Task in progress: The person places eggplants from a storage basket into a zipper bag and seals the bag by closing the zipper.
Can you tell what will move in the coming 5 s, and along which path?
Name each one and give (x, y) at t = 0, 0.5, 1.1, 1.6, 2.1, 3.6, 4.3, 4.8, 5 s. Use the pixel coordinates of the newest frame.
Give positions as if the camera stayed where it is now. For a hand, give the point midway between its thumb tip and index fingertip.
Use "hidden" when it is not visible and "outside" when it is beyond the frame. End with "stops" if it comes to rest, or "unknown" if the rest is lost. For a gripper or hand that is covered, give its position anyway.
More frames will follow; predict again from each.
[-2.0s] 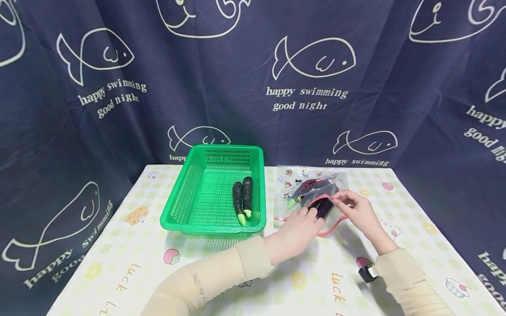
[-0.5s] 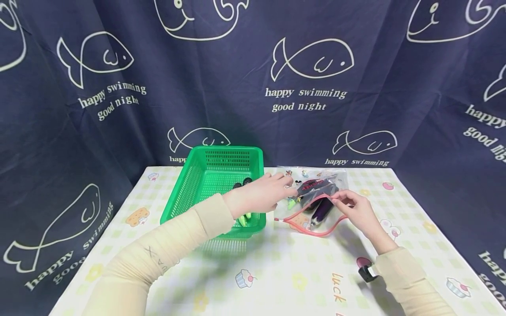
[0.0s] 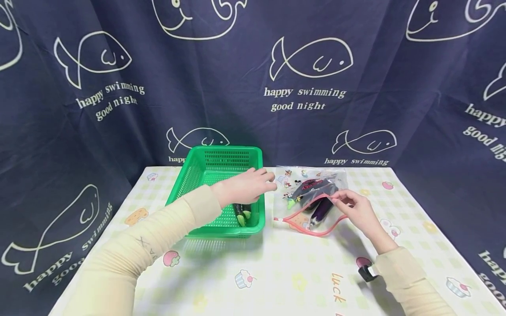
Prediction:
dark eggplant with green stem: (238, 207) (238, 207) (238, 207) (239, 201) (237, 201) (232, 197) (233, 190) (238, 187) (242, 186)
left hand: (271, 192) (253, 192) (244, 197) (240, 198) (238, 201) (233, 195) (234, 190) (239, 187) (241, 184)

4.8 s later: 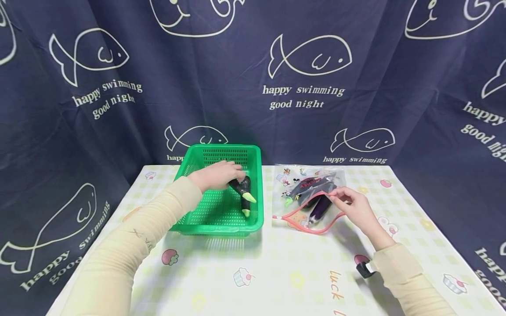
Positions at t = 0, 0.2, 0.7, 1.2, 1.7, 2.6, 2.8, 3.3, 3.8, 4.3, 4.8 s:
dark eggplant with green stem: (236, 186) (240, 184) (249, 181) (260, 182) (278, 182) (304, 195) (306, 198) (309, 206) (310, 211) (311, 213) (315, 217)
left hand: (237, 185) (240, 183) (246, 180) (256, 180) (271, 181) (298, 197) (302, 202) (307, 212) (309, 218) (309, 220) (315, 223)

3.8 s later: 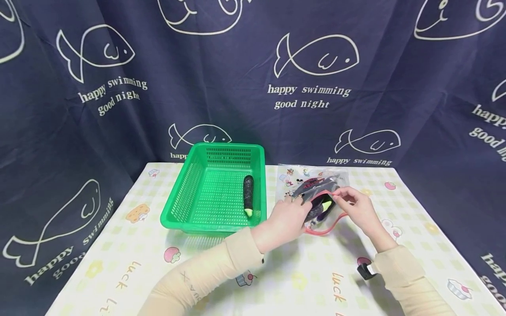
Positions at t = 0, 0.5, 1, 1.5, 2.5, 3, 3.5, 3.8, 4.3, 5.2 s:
dark eggplant with green stem: (314, 212) (315, 214) (319, 218) (322, 219) (324, 221) (325, 219) (324, 220) (321, 221) stops
left hand: (312, 219) (313, 221) (318, 224) (322, 229) (324, 230) (325, 226) (323, 232) (322, 235) (319, 240) (321, 240)

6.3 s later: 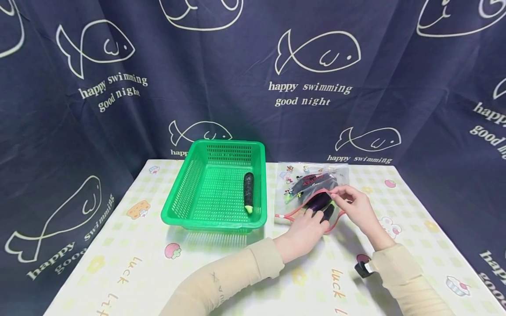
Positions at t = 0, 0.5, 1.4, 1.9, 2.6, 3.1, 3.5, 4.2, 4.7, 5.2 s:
left hand: (328, 229) (329, 227) (331, 221) (332, 219) (331, 220) (330, 222) (329, 219) (325, 202) (306, 191) (284, 180)

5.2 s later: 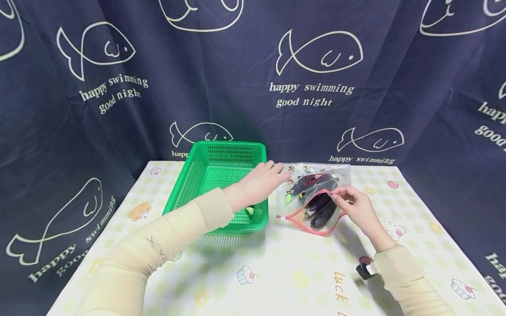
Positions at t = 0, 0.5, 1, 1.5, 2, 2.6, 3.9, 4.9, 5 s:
dark eggplant with green stem: (250, 207) (250, 207) (250, 207) (250, 207) (253, 196) (247, 196) (243, 192) (248, 185) (248, 184)
left hand: (285, 181) (268, 183) (263, 186) (252, 192) (252, 195) (251, 192) (243, 189) (248, 181) (249, 182)

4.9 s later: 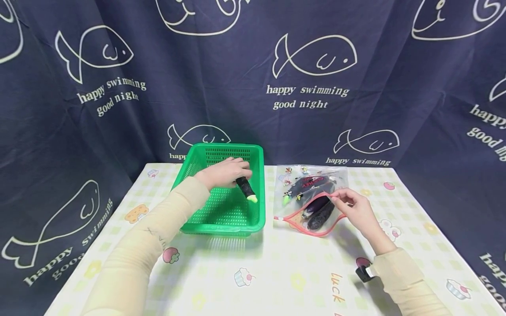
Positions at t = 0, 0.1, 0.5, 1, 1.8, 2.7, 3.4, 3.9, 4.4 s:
dark eggplant with green stem: (244, 184) (244, 184) (251, 181) (264, 182) (284, 193) (303, 204) (311, 208) (313, 213) (318, 215)
left hand: (245, 183) (246, 183) (251, 181) (261, 178) (278, 183) (293, 198) (300, 207) (304, 216) (311, 220)

